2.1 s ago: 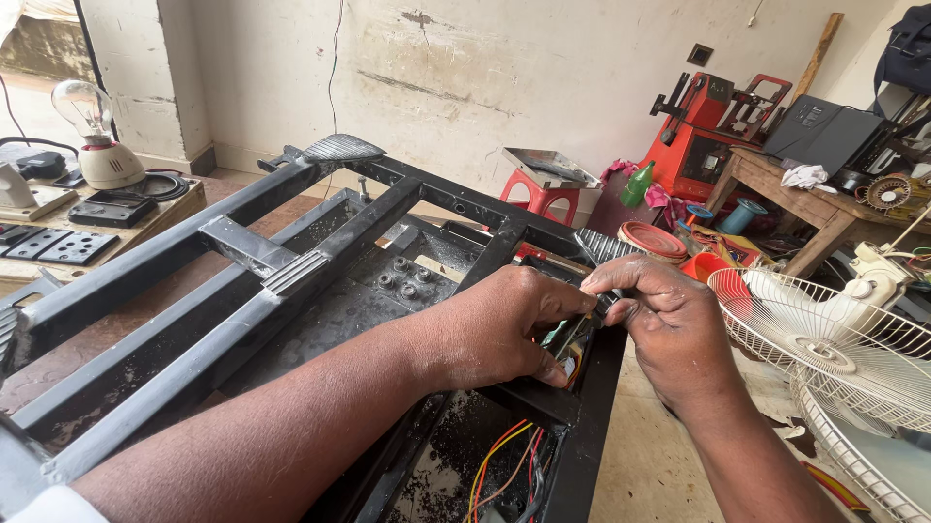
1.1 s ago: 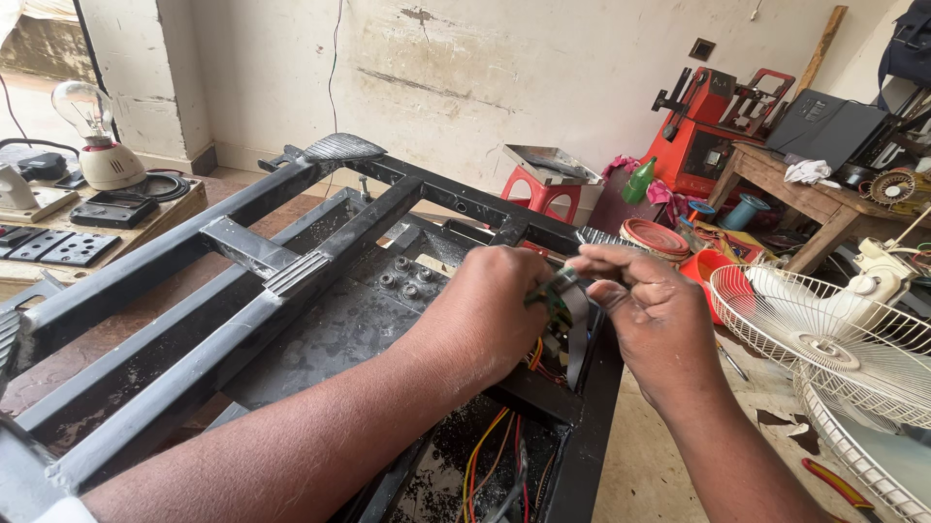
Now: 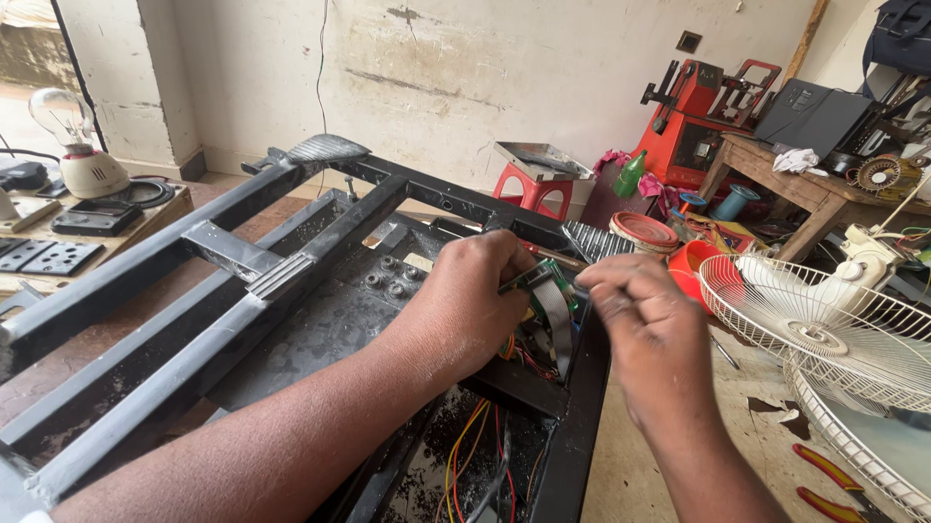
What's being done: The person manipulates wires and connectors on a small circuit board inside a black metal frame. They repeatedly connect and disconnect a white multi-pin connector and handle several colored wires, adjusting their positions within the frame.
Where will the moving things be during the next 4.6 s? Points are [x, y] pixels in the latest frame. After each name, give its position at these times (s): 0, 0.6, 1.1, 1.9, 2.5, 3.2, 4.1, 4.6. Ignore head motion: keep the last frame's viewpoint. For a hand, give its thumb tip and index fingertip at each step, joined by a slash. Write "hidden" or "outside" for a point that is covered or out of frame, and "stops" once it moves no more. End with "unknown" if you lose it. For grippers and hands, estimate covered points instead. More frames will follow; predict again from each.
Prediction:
left hand: [519, 303]/[528, 277] [523, 306]/[519, 282] [528, 309]/[516, 288] [531, 314]/[512, 265] [534, 312]/[515, 276] [523, 306]/[485, 286] [533, 287]/[517, 237] [520, 287]/[544, 222]
right hand: [594, 285]/[579, 284] [577, 306]/[574, 278] [575, 297]/[566, 279] [568, 297]/[559, 264] [569, 302]/[556, 286] [563, 301]/[567, 270] [539, 320]/[557, 299] [552, 306]/[561, 276]

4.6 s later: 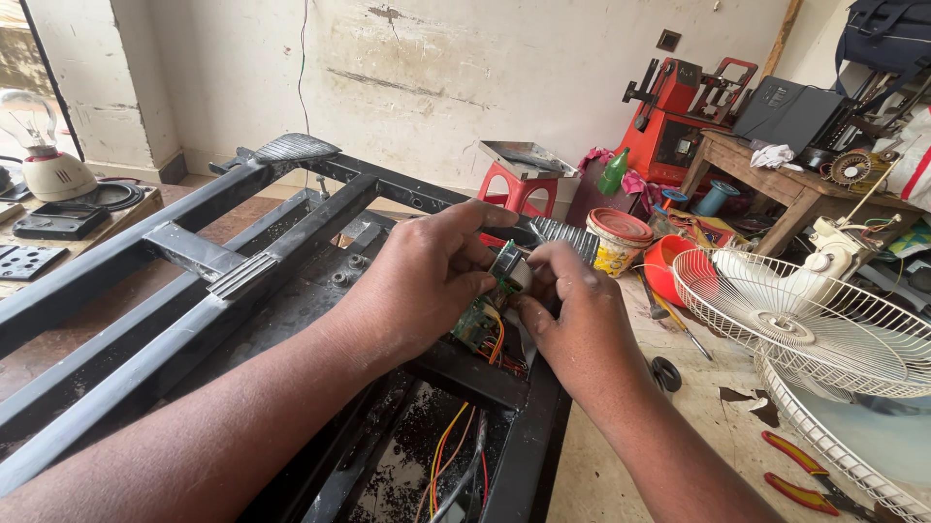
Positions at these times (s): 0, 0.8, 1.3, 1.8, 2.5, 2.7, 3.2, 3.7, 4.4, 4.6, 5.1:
small green circuit board with ribbon cable: [508, 267] [500, 270] [473, 297] [474, 310] [477, 310] [478, 311] [494, 307] [485, 303] [482, 309] [477, 309] [486, 315]
red and orange wires with white connectors: hidden hidden hidden hidden hidden hidden hidden [496, 263] [539, 255] [612, 205] [663, 260]
left hand: [488, 283]/[510, 218] [473, 286]/[485, 249] [483, 349]/[495, 277] [461, 310]/[450, 317] [450, 292]/[433, 310] [441, 296]/[431, 306] [462, 291]/[454, 302] [453, 290]/[440, 304] [442, 292]/[429, 310] [440, 291]/[428, 309] [459, 289]/[445, 303]
right hand: [524, 301]/[532, 271] [525, 306]/[531, 285] [506, 327]/[503, 298] [510, 338]/[500, 330] [510, 305]/[504, 295] [509, 303]/[496, 295] [488, 287]/[467, 295] [505, 287]/[490, 280] [597, 204]/[588, 202] [693, 169]/[680, 162] [780, 243]/[775, 243]

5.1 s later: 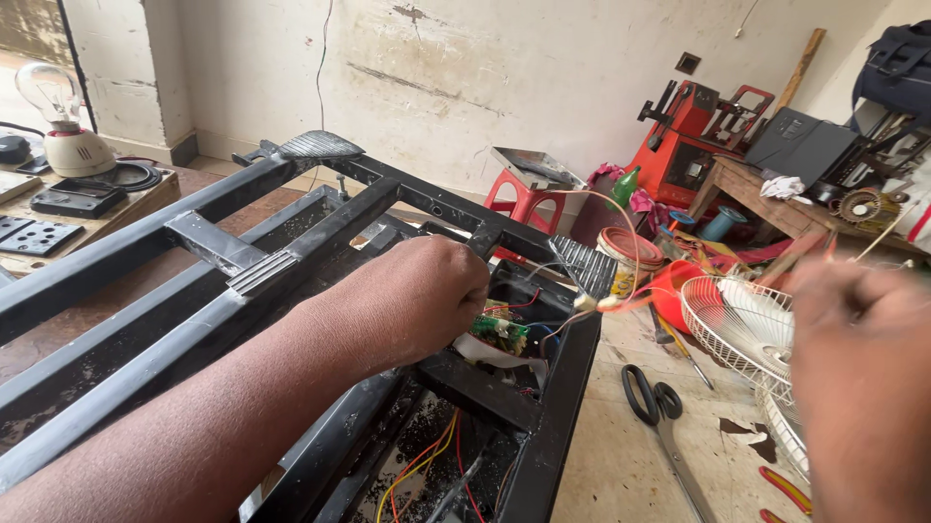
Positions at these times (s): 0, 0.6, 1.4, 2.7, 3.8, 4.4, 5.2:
small green circuit board with ribbon cable: [499, 330] [505, 334] [499, 337] [489, 321] [485, 313] [494, 303] [499, 297]
red and orange wires with white connectors: [676, 288] [672, 303] [890, 275] [839, 354] [756, 370] [717, 364] [609, 343]
left hand: [473, 301]/[458, 314] [490, 305]/[472, 314] [485, 304]/[461, 325] [458, 297]/[437, 317] [459, 294]/[447, 306] [478, 280]/[470, 283] [489, 272]/[483, 277]
right hand: [797, 283]/[791, 282] [860, 298]/[878, 314] outside [824, 357]/[843, 328] [741, 377]/[751, 349] [705, 376]/[697, 352] [587, 358]/[591, 340]

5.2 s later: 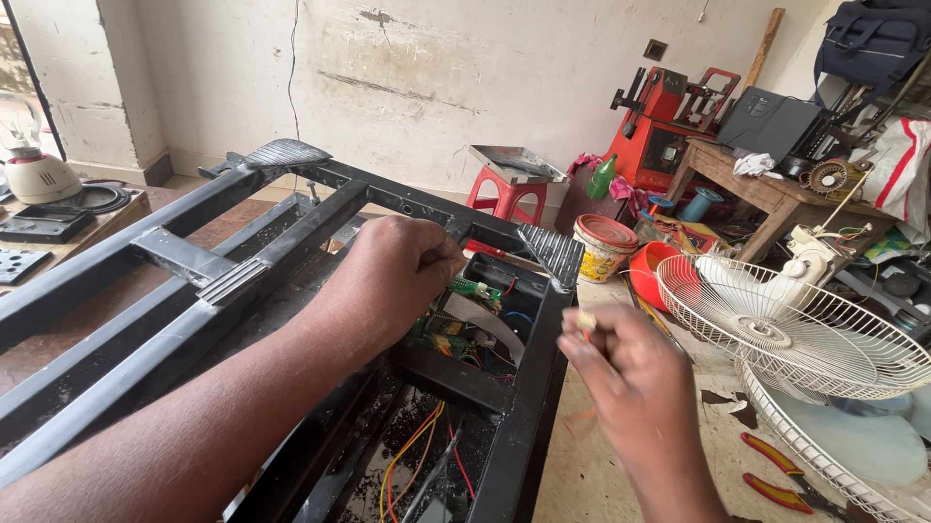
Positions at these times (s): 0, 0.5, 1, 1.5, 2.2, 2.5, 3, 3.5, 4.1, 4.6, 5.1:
small green circuit board with ribbon cable: [473, 289] [460, 288] [471, 270] [473, 270] [473, 272] [475, 272] [477, 274] [477, 273] [474, 272] [477, 286] [466, 309]
red and orange wires with white connectors: [585, 325] [482, 276] [499, 258] [506, 259] [544, 238] [550, 238] [551, 241] [541, 236] [495, 268] [494, 275] [473, 304]
left hand: [461, 265]/[456, 270] [455, 269]/[456, 267] [459, 299]/[440, 294] [457, 299]/[438, 296] [449, 289]/[425, 295] [449, 288]/[425, 294] [452, 287]/[428, 293] [447, 294]/[429, 291] [452, 307]/[432, 303] [454, 320]/[432, 311] [473, 324]/[437, 316]
right hand: [565, 342]/[567, 324] [480, 294]/[474, 283] [501, 278]/[490, 265] [496, 283]/[492, 272] [523, 264]/[506, 256] [541, 246]/[519, 265] [556, 258]/[550, 283] [528, 253]/[514, 272] [520, 298]/[487, 276] [532, 293]/[498, 277] [523, 308]/[488, 313]

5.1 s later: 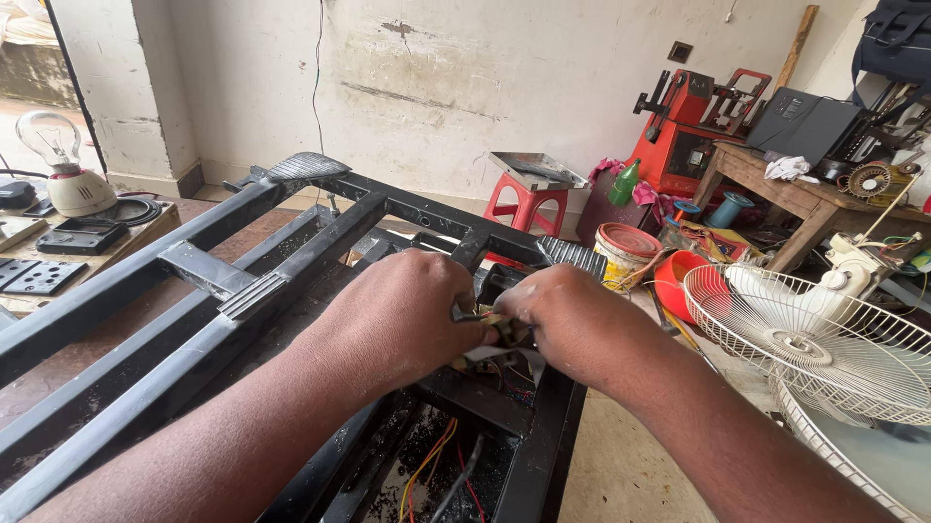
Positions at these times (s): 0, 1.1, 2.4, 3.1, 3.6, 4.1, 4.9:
small green circuit board with ribbon cable: [484, 323] [483, 326] [494, 335] [502, 331] [500, 327] [498, 323] hidden
red and orange wires with white connectors: [492, 317] [512, 297] [507, 309] [544, 257] [535, 255] [522, 267] [505, 282]
left hand: [491, 339]/[454, 330] [440, 331]/[442, 337] [460, 333]/[458, 325] [464, 326]/[490, 313] [486, 327]/[497, 294] [483, 347]/[477, 307] [488, 328]/[472, 302]
right hand: [543, 321]/[507, 326] [513, 324]/[508, 310] [524, 328]/[501, 305] [526, 274]/[533, 277] [534, 278]/[539, 276] [516, 288]/[513, 286] [517, 344]/[508, 296]

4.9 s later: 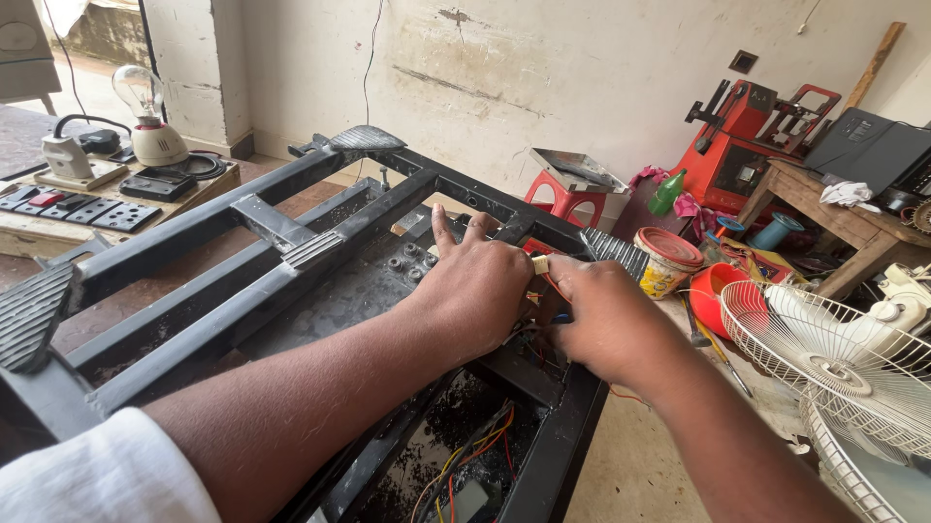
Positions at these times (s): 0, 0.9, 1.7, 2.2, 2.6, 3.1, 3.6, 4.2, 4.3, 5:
small green circuit board with ribbon cable: hidden [531, 309] [537, 315] [532, 318] [532, 321] [530, 312] [544, 309] [540, 300] [537, 301] [550, 293]
red and orange wires with white connectors: [543, 269] [551, 279] [543, 298] [544, 298] [534, 302] [555, 291] [575, 284] [600, 269] [601, 268] [637, 292]
left hand: [520, 312]/[508, 285] [529, 307]/[503, 287] [534, 317]/[508, 288] [516, 327]/[497, 318] [512, 326]/[496, 323] [509, 319]/[489, 314] [525, 314]/[505, 306] [513, 326]/[519, 290] [505, 321]/[513, 297] [529, 299]/[529, 282]
right hand: [548, 330]/[544, 283] [553, 333]/[534, 306] [563, 326]/[541, 296] [571, 330]/[553, 301] [567, 327]/[536, 305] [569, 322]/[562, 308] [575, 310]/[565, 300] [582, 295]/[583, 303] [581, 295]/[586, 304] [603, 301]/[601, 304]

